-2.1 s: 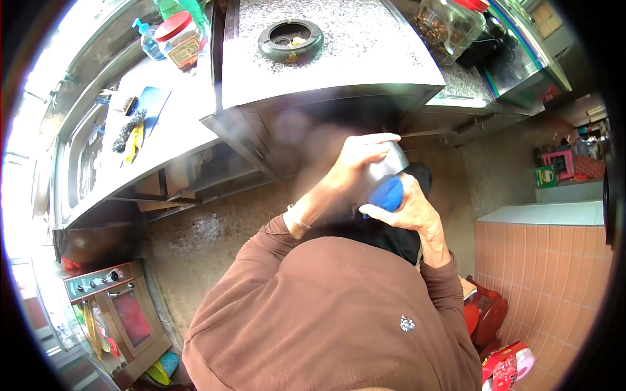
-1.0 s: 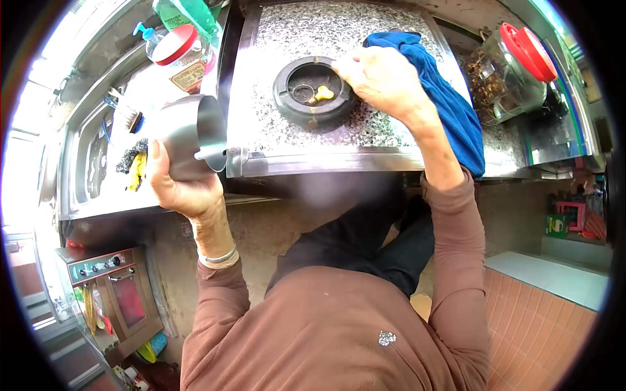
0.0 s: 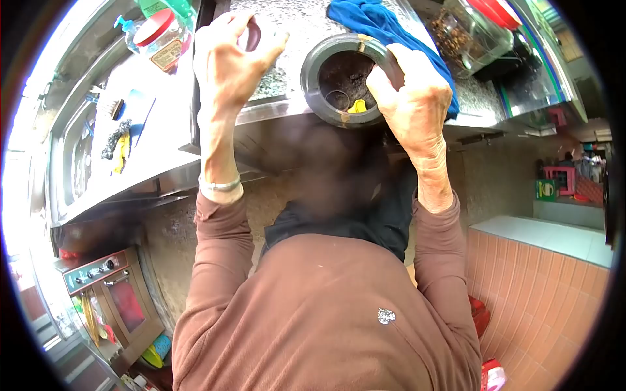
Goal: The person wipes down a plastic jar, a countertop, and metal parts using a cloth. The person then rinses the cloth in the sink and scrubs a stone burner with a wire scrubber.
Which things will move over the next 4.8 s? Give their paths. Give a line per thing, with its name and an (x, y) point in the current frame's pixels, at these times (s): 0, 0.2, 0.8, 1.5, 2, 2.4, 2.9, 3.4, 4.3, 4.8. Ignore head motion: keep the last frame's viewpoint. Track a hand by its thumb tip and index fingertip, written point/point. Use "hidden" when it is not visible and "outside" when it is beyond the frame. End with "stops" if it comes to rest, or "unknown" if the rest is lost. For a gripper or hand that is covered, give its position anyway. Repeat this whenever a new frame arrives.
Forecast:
stainless steel cup-shaped part: (245, 37) (268, 34) (272, 43) stops
round dark green stone burner: (349, 80) (383, 108) (404, 173) (410, 207) (395, 197) (398, 207) (405, 220) (415, 213) (281, 242) (267, 225)
key ring with yellow tag: (350, 105) (379, 130) (396, 188) (407, 202) (415, 212) (443, 215) (442, 218) (461, 219) (333, 51) (333, 51)
left hand: (284, 41)/(255, 18) (304, 41)/(283, 19) (356, 152)/(401, 127) (392, 186)/(435, 169) (372, 163)/(415, 163) (381, 169)/(418, 180) (386, 175)/(425, 200) (387, 172)/(439, 191) (229, 251)/(278, 204) (212, 248)/(262, 189)
right hand: (375, 70)/(390, 61) (406, 100)/(422, 88) (426, 167)/(436, 153) (396, 215)/(398, 208) (426, 211)/(423, 204) (463, 213)/(441, 200) (453, 232)/(448, 224) (473, 230)/(467, 225) (378, 53)/(379, 50) (354, 55)/(359, 57)

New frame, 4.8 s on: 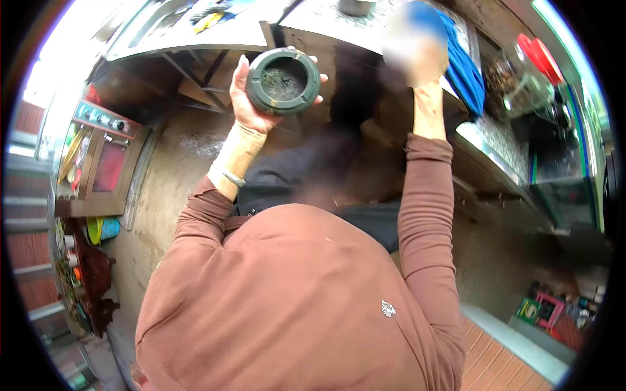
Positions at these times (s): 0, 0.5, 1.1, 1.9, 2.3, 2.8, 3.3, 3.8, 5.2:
round dark green stone burner: (283, 82) (308, 98) (401, 150) (460, 227) (437, 232) (453, 227) (479, 220) (523, 204) (344, 376)
red round stool: hidden hidden hidden (253, 222) (253, 222) (253, 222) (253, 222) (253, 222) (336, 214)
left hand: (238, 56)/(299, 49) (275, 63)/(332, 68) (396, 99)/(435, 139) (467, 218)/(459, 234) (442, 225)/(436, 233) (533, 198)/(517, 218) (560, 169)/(548, 188) (527, 163)/(520, 176) outside/(321, 350)
right hand: (411, 35)/(414, 37) (412, 35)/(420, 39) (399, 194)/(403, 194) (464, 260)/(461, 253) (452, 244)/(447, 240) unknown

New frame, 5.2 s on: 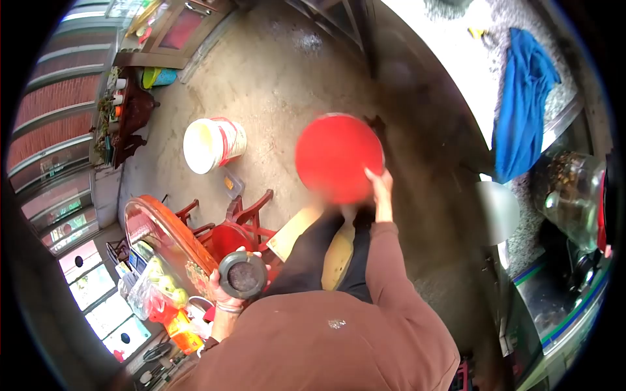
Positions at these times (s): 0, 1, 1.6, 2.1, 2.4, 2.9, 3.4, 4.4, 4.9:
round dark green stone burner: (243, 275) (169, 134) (123, 125) (109, 67) (129, 15) outside outside outside outside
red round stool: (339, 158) (366, 147) stops
left hand: (215, 270)/(245, 248) (147, 113)/(189, 103) (107, 123)/(126, 108) (92, 76)/(112, 48) (112, 21)/outside outside outside outside outside
right hand: (364, 167)/(370, 160) (436, 55)/(435, 53) (423, 34)/(423, 38) (441, 57)/(442, 50) (447, 78)/(454, 52) (370, 35)/(397, 26) outside outside outside

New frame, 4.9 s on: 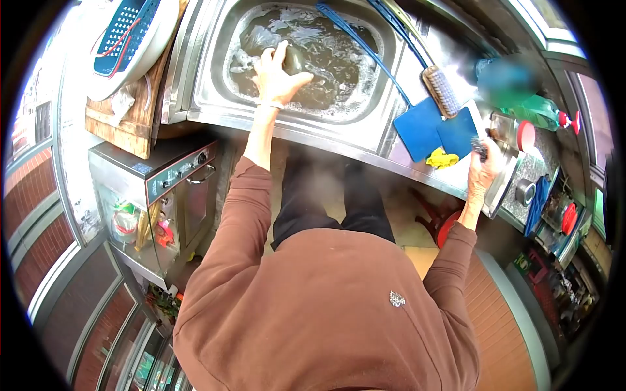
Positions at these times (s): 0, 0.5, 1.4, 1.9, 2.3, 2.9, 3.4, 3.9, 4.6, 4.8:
round dark green stone burner: (289, 62) (318, 90) (310, 102) (304, 98) (307, 112) (301, 111) (313, 113) (306, 95) (306, 62) (299, 63)
steel wire scrubber: (480, 149) (332, 79) (320, 82) (313, 84) (303, 106) (312, 117) (319, 125) (312, 108) (331, 70) (318, 61)
left hand: (306, 73)/(286, 45) (279, 75)/(316, 61) (279, 93)/(304, 78) (274, 92)/(301, 71) (280, 99)/(307, 84) (283, 96)/(300, 87) (298, 112)/(318, 80) (303, 84)/(315, 68) (306, 51)/(310, 45) (265, 47)/(301, 41)
right hand: (478, 150)/(484, 141) (338, 94)/(344, 75) (308, 100)/(312, 99) (314, 100)/(317, 97) (314, 134)/(307, 128) (324, 112)/(319, 95) (329, 131)/(330, 127) (317, 106)/(314, 98) (333, 75)/(333, 69) (322, 63)/(323, 54)

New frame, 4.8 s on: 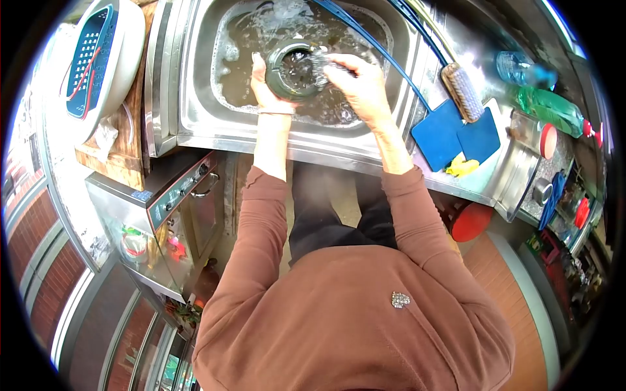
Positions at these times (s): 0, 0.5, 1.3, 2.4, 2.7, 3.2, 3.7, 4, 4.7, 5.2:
round dark green stone burner: (295, 70) (300, 74) (302, 72) (315, 78) (314, 71) (309, 69) (309, 69) (304, 68) (303, 70) (299, 66)
steel wire scrubber: (319, 66) (300, 78) (315, 94) (326, 77) (333, 99) (310, 65) (316, 64) (307, 73) (298, 75) (349, 69)
left hand: (252, 56)/(295, 42) (270, 59)/(297, 48) (278, 57)/(306, 45) (307, 60)/(315, 57) (295, 54)/(309, 49) (294, 53)/(308, 48) (291, 56)/(303, 50) (284, 57)/(296, 52) (281, 55)/(309, 44) (268, 52)/(298, 39)
right hand: (325, 71)/(325, 58) (309, 85)/(302, 84) (301, 80)/(291, 72) (325, 89)/(330, 90) (325, 86)/(322, 84) (310, 68)/(310, 60) (322, 75)/(320, 65) (313, 83)/(309, 76) (302, 83)/(297, 76) (347, 69)/(353, 62)

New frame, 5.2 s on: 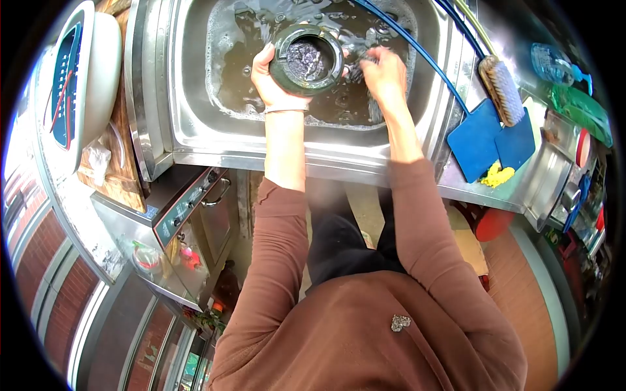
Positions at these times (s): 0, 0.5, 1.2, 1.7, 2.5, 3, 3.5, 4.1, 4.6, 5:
round dark green stone burner: (306, 61) (302, 60) (307, 61) (323, 62) (323, 54) (302, 49) (313, 52) (302, 59) (301, 59) (336, 66)
steel wire scrubber: (368, 61) (347, 58) (306, 57) (321, 12) (324, 10) (330, 24) (329, 47) (321, 50) (329, 60) (367, 68)
left hand: (265, 47)/(302, 28) (274, 42)/(294, 29) (280, 48)/(308, 27) (318, 73)/(326, 39) (323, 64)/(318, 32) (294, 44)/(287, 22) (297, 39)/(288, 26) (297, 49)/(282, 34) (290, 55)/(281, 44) (339, 86)/(329, 59)
right hand: (366, 61)/(372, 52) (319, 63)/(312, 47) (312, 70)/(308, 64) (321, 24)/(323, 15) (333, 19)/(334, 9) (333, 36)/(335, 18) (326, 60)/(338, 29) (320, 52)/(324, 37) (315, 37)/(321, 34) (353, 36)/(347, 42)

